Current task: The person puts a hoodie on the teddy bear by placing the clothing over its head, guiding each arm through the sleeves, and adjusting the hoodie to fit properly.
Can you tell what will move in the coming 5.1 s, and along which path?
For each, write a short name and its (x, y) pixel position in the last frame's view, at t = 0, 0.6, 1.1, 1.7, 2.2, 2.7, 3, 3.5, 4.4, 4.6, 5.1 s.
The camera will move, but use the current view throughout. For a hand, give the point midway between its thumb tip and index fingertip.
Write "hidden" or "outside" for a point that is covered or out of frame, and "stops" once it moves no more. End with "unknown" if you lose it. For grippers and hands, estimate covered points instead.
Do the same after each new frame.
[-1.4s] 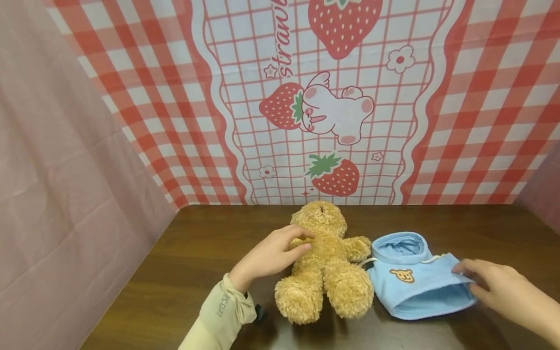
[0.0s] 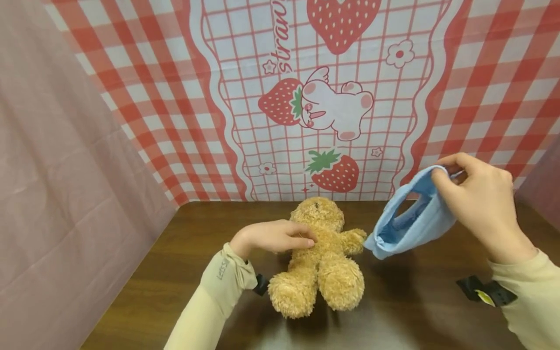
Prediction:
tan teddy bear: (318, 253) (320, 253) (320, 253) (320, 253) (320, 253) (320, 253) (320, 253) (321, 254) (334, 260) (337, 266) (344, 279)
light blue toy hoodie: (414, 214) (372, 202) (349, 197) (332, 183) (322, 186) (317, 211) (318, 213) (320, 214) (331, 218) (334, 222) (339, 233)
left hand: (320, 243) (333, 212) (329, 222) (306, 185) (294, 196) (293, 217) (295, 223) (301, 226) (310, 228) (314, 233) (321, 246)
right hand: (439, 167) (396, 151) (368, 148) (362, 145) (355, 184) (351, 217) (348, 224) (348, 225) (361, 235) (366, 241) (379, 254)

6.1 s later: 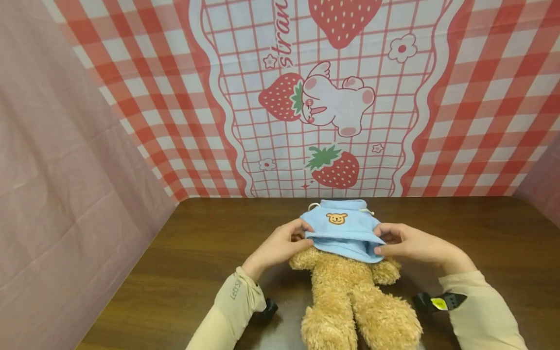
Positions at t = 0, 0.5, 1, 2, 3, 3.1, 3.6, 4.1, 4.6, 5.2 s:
light blue toy hoodie: (342, 229) (342, 218) (342, 211) (339, 197) (330, 188) (330, 189) (331, 203) (334, 203) (337, 204) (338, 205)
left hand: (319, 237) (314, 223) (313, 209) (320, 191) (310, 196) (311, 200) (317, 223) (317, 227) (319, 227) (322, 226)
right hand: (378, 247) (377, 228) (374, 215) (366, 180) (358, 189) (358, 192) (359, 214) (362, 224) (368, 234) (366, 232)

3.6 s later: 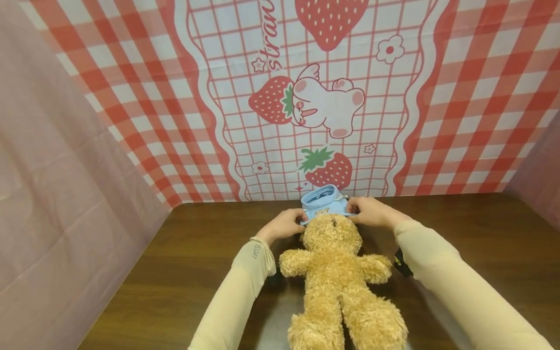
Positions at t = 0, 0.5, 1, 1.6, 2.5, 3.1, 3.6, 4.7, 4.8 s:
left hand: (311, 225) (311, 229) (313, 229) (316, 228) (313, 241) (313, 237) (317, 225) (323, 230) (323, 229)
right hand: (352, 215) (355, 225) (362, 234) (360, 233) (357, 239) (364, 243) (360, 233) (354, 224) (351, 221)

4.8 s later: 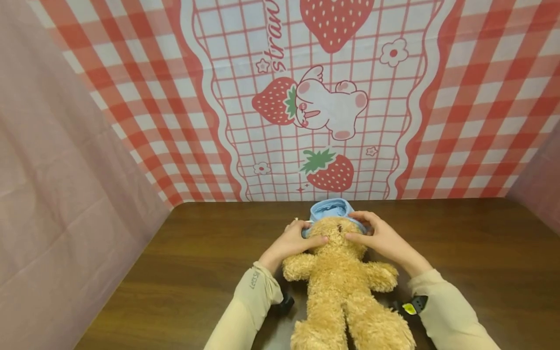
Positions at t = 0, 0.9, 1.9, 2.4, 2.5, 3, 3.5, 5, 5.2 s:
light blue toy hoodie: (333, 211) (332, 216) (336, 220) (341, 220) (341, 220) (342, 219) (336, 219) (331, 220) (330, 220)
left hand: (323, 230) (331, 237) (320, 241) (319, 236) (320, 236) (320, 234) (319, 236) stops
right hand: (353, 223) (349, 228) (359, 241) (371, 244) (371, 244) (366, 241) stops

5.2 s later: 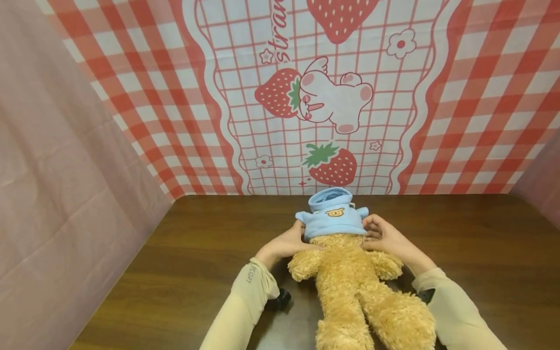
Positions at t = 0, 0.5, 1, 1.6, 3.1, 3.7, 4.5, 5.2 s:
tan teddy bear: (347, 272) (346, 269) (346, 270) (348, 266) (342, 261) stops
left hand: (318, 231) (315, 228) (316, 226) (321, 222) (315, 216) (319, 222) (321, 230) (335, 220)
right hand: (365, 235) (362, 230) (365, 226) (363, 235) (363, 224) (361, 223) (360, 229) (348, 223)

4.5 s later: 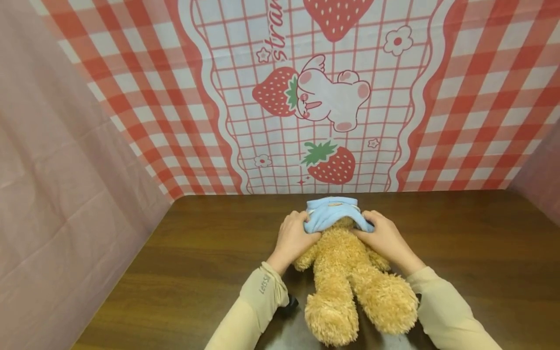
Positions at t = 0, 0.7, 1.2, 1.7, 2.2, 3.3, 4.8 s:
tan teddy bear: (342, 261) (341, 263) (339, 265) (340, 266) (341, 267) (345, 274) (358, 283)
light blue toy hoodie: (335, 212) (332, 213) (329, 219) (330, 223) (329, 227) (332, 234) (344, 244)
left hand: (320, 228) (334, 218) (325, 223) (327, 228) (313, 207) (314, 211) (314, 232)
right hand: (359, 227) (347, 220) (341, 234) (341, 238) (357, 210) (353, 213) (356, 218)

